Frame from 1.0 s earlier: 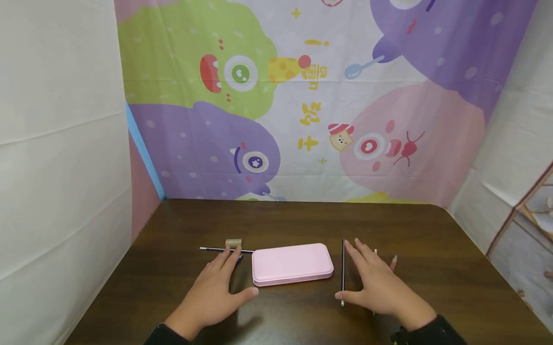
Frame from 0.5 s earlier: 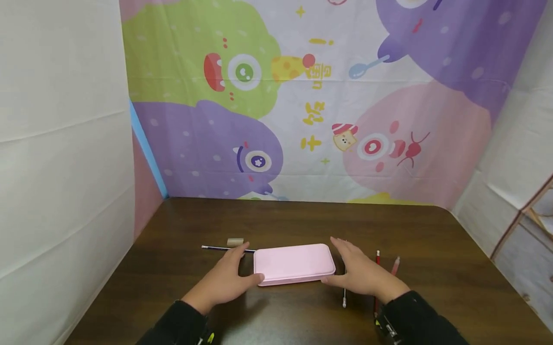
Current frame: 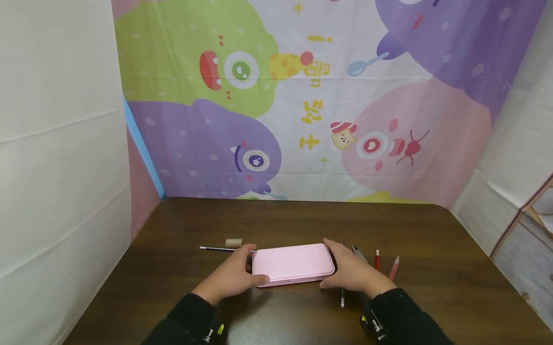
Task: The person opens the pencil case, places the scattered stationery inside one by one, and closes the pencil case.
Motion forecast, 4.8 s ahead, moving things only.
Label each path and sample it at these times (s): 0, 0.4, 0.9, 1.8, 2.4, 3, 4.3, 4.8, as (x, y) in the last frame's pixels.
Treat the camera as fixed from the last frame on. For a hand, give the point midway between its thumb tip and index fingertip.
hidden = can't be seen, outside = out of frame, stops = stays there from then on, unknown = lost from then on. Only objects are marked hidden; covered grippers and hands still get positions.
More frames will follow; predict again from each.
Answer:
pink pencil case: (293, 265) (294, 264) (295, 262) (294, 262) (295, 261) (296, 278) stops
left hand: (260, 257) (262, 261) (262, 257) (265, 259) (266, 258) (267, 271) (306, 283) (319, 277)
right hand: (317, 256) (315, 256) (316, 253) (321, 251) (320, 253) (312, 275) (315, 274) unknown

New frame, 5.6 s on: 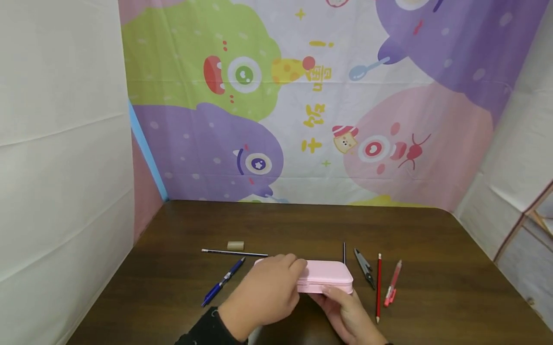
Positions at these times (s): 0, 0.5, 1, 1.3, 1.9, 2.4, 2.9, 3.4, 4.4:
pink pencil case: (306, 276) (301, 276) (302, 275) (300, 277) (295, 276) (289, 281) (286, 286) stops
left hand: (297, 272) (267, 267) (267, 261) (266, 259) (261, 255) (254, 254) (247, 251) (248, 257) (249, 266)
right hand: (316, 272) (317, 274) (316, 273) (315, 272) (320, 270) (316, 275) (314, 290) (313, 298) (314, 303)

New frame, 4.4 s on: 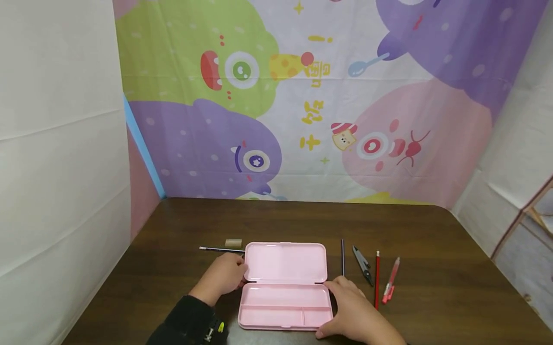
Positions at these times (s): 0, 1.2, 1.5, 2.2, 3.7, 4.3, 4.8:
left hand: (247, 264) (249, 258) (249, 258) (249, 279) (251, 297) stops
right hand: (312, 301) (312, 302) (313, 302) (313, 302) (326, 281) (377, 266) (386, 274)

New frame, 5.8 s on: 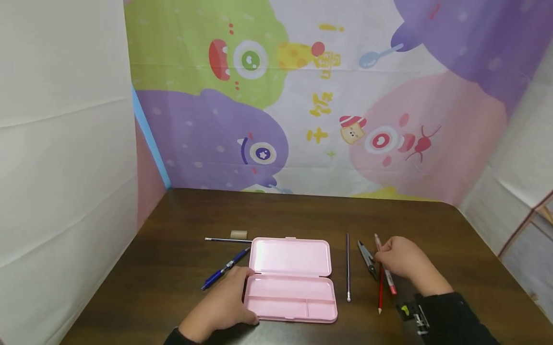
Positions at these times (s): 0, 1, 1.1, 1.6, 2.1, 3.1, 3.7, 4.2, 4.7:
red and clear pen: (385, 265) (303, 275) (302, 276) (298, 285) (296, 290) (295, 295) (297, 296) stops
right hand: (372, 254) (295, 269) (294, 271) (288, 278) (290, 286) (290, 290) (291, 290) (313, 260) (356, 240)

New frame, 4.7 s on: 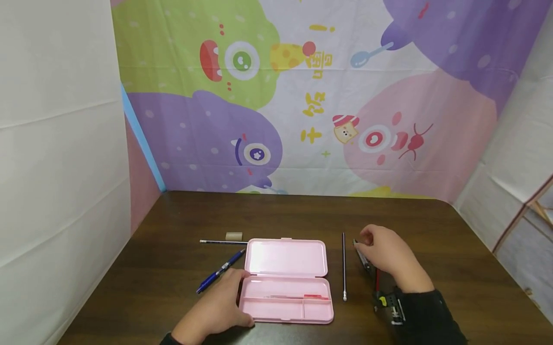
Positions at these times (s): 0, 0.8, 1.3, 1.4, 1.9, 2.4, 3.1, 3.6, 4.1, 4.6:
red pencil: (378, 281) (374, 278) (374, 278) (374, 278) (385, 269) (366, 255) (304, 273) (277, 282) (278, 284) (279, 294)
right hand: (351, 239) (376, 266) (371, 266) (371, 267) (375, 266) (360, 252) (304, 271) (284, 282) (283, 284) (281, 291)

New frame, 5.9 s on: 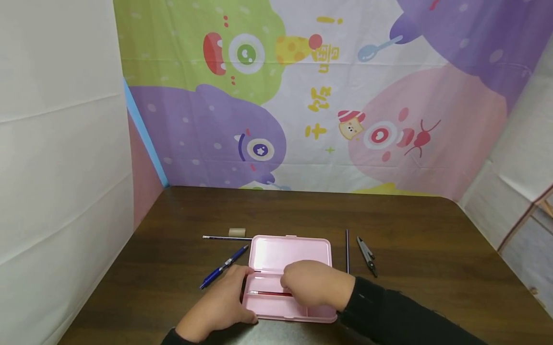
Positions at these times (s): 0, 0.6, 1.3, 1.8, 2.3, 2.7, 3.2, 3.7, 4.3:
gray drawing compass: (366, 256) (366, 256) (366, 253) (365, 251) (365, 250) (364, 251) (349, 250) (320, 261) (281, 297)
right hand: (288, 286) (302, 275) (350, 244) (362, 254) (365, 256) (364, 257) (345, 253) (319, 265) (287, 296)

